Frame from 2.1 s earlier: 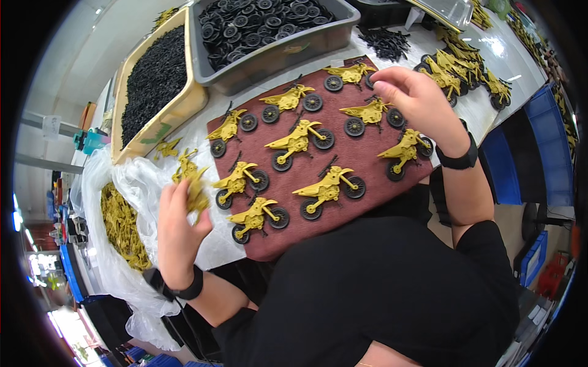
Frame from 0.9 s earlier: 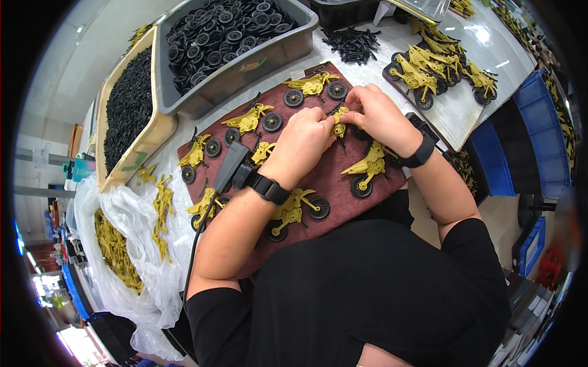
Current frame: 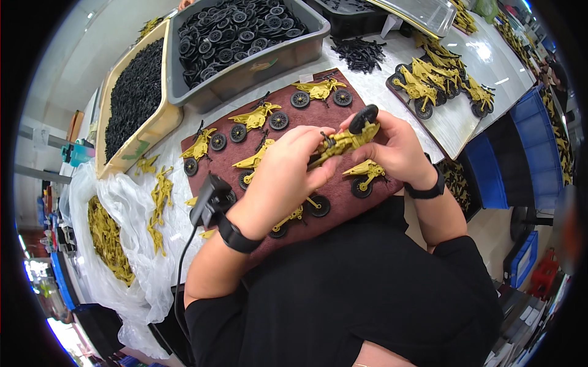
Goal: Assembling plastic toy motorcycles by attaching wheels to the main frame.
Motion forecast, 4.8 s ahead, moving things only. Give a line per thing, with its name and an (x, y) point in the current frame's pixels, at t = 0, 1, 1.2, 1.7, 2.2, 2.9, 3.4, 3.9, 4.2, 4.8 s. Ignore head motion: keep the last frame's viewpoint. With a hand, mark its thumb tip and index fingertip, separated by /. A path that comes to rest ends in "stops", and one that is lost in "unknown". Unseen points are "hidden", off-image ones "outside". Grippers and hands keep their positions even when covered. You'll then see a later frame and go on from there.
yellow toy motorcycle: (345, 142) (305, 153) (298, 164) (301, 180) (291, 184) (287, 178) (276, 182) (280, 189) (296, 147) (246, 176)
left hand: (334, 158)/(333, 135) (302, 170)/(268, 124) (292, 182)/(266, 137) (294, 193)/(287, 172) (287, 201)/(283, 176) (288, 192)/(278, 170) (255, 177)/(261, 147) (280, 208)/(278, 188) (241, 197)/(228, 175) (175, 192)/(163, 183)
right hand: (351, 159)/(345, 127) (331, 152)/(322, 133) (327, 166)/(318, 140) (319, 183)/(312, 162) (314, 194)/(307, 166) (310, 188)/(303, 160) (302, 159)/(294, 168) (302, 157)/(298, 181) (344, 112)/(343, 116) (326, 107)/(335, 89)

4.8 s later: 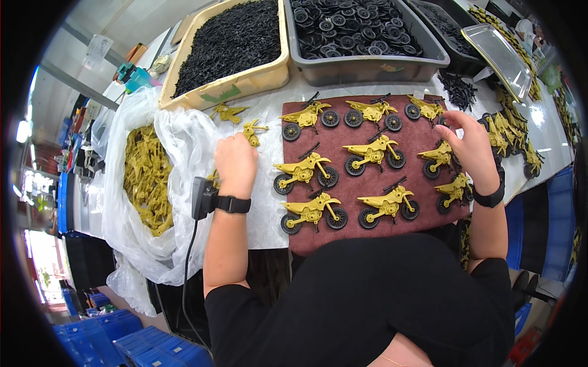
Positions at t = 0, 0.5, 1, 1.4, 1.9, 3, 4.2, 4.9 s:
yellow toy motorcycle: (307, 116) (312, 111) (313, 113) (313, 110) (340, 133) (339, 137) (315, 126) (322, 108)
yellow plastic frame half: (248, 135) (311, 110) (312, 113) (313, 110) hidden hidden hidden hidden
yellow plastic frame half: (235, 143) (235, 143) (235, 143) (235, 143) (235, 143) (235, 143) (226, 146) (223, 151)
left hand: (251, 152)/(241, 138) (304, 125)/(305, 108) (305, 128)/(305, 114) (307, 128)/(306, 113) (334, 148)/(332, 130) (322, 163)/(273, 107) (243, 159)/(230, 151) (226, 160)/(212, 154)
right hand: (440, 128)/(448, 116) (367, 117)/(372, 107) (365, 128)/(367, 119) (360, 126)/(360, 112) (354, 143)/(342, 123) (358, 145)/(349, 129) (321, 111)/(332, 102) (383, 122)/(391, 104)

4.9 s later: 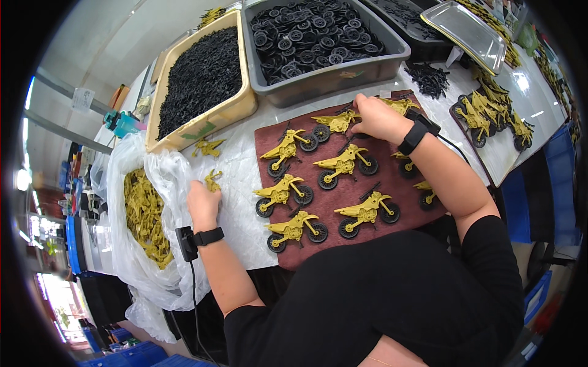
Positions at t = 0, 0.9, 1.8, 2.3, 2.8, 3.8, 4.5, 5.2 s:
yellow toy motorcycle: (338, 122) (338, 122) (338, 122) (343, 120) (344, 121) (350, 116) (362, 186) (364, 175)
yellow plastic frame half: (211, 182) (330, 108) (334, 121) (339, 120) (340, 121) hidden hidden hidden
left hand: (215, 191)/(201, 187) (307, 146)/(295, 112) (279, 135)/(266, 119) (327, 133)/(329, 118) (331, 133)/(333, 118) (333, 133)/(333, 125) (347, 196)/(352, 174) (347, 190)/(350, 160)
right hand: (355, 128)/(360, 109) (337, 103)/(337, 104) (343, 112)/(349, 114) (347, 111)/(352, 108) (351, 114)/(355, 110) (362, 122)/(347, 105) (369, 187)/(362, 168) (372, 194)/(383, 188)

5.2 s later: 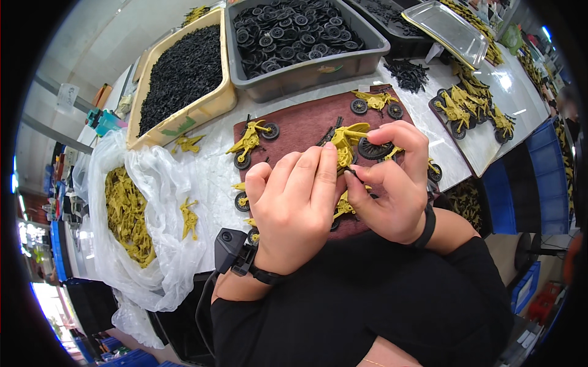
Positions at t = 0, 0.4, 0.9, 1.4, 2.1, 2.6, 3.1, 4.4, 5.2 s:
yellow toy motorcycle: (340, 149) (358, 154) (349, 147) (329, 167) (321, 180) (319, 174) (299, 132) (313, 119) (313, 119)
yellow plastic frame half: (189, 218) (189, 218) (189, 218) (189, 218) (189, 218) (189, 218) (189, 218) (187, 209) (376, 94)
left hand: (326, 177)/(327, 146) (336, 181)/(337, 157) (326, 179)/(329, 152) (335, 198)/(279, 132) (317, 193)/(310, 171) (302, 182)/(300, 166) (281, 130)/(276, 126) (189, 218)/(174, 209) (366, 102)/(371, 82)
right hand: (351, 179)/(362, 172) (358, 185)/(374, 185) (376, 221)/(410, 168) (356, 172)/(351, 144) (344, 183)/(335, 160) (334, 190)/(328, 161) unknown

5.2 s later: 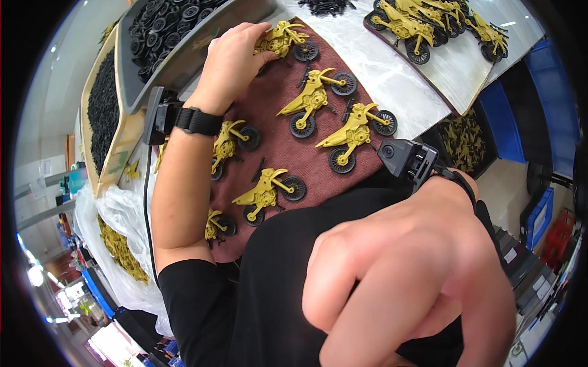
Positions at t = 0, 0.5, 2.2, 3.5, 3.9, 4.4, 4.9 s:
yellow toy motorcycle: (278, 41) (282, 44) (275, 93) (282, 126) (302, 144) (296, 158) (265, 159)
left hand: (267, 53)/(266, 27) (272, 56)/(271, 35) (263, 141)/(260, 103) (284, 165)/(263, 135) (287, 175)/(274, 145) (282, 181)/(280, 154) (260, 174)/(274, 166)

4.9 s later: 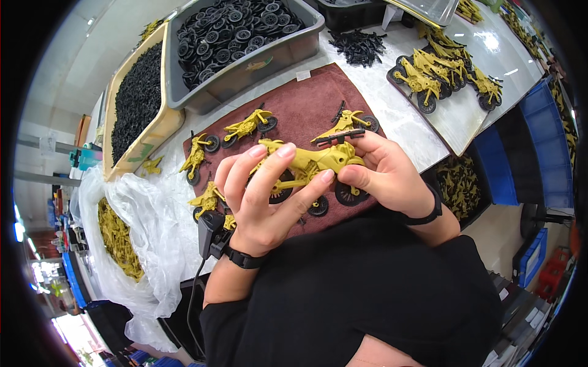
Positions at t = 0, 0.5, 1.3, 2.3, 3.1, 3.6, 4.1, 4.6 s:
yellow toy motorcycle: (345, 125) (345, 125) (344, 126) (374, 153) (386, 160) (420, 134) (479, 92) (471, 87)
yellow toy motorcycle: (317, 162) (312, 174) (373, 154) (378, 155) (386, 163) (423, 134) (481, 92) (473, 87)
yellow toy motorcycle: (373, 164) (373, 164) (373, 164) (384, 159) (398, 170) (440, 138) (486, 94) (478, 89)
left hand: (303, 178)/(321, 170) (309, 193)/(298, 162) (336, 146)/(329, 114) (372, 181)/(364, 135) (364, 182)/(373, 136) (397, 155)/(426, 85) (378, 140)/(394, 88) (367, 149)/(385, 123)
right hand: (345, 167)/(325, 134) (335, 178)/(324, 149) (383, 147)/(388, 131) (392, 141)/(383, 132) (383, 176)/(378, 135) (441, 124)/(434, 109) (485, 94)/(496, 95) (477, 86)/(496, 97)

